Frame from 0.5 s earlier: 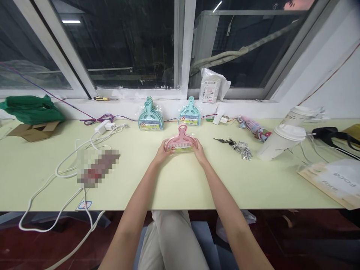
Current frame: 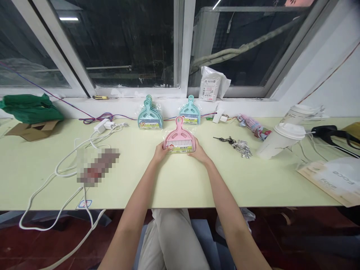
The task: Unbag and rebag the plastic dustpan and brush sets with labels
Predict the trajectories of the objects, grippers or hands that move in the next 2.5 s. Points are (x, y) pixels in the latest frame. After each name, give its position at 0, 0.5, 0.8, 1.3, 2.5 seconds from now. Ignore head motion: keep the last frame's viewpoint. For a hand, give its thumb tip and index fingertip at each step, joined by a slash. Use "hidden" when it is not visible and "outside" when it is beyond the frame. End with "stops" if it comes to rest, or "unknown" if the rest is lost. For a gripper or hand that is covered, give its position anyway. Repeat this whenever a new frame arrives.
right hand: (186, 153)/(191, 136) (192, 146)/(193, 138) (193, 146)/(192, 139) (193, 145)/(191, 139) (195, 142)/(192, 139)

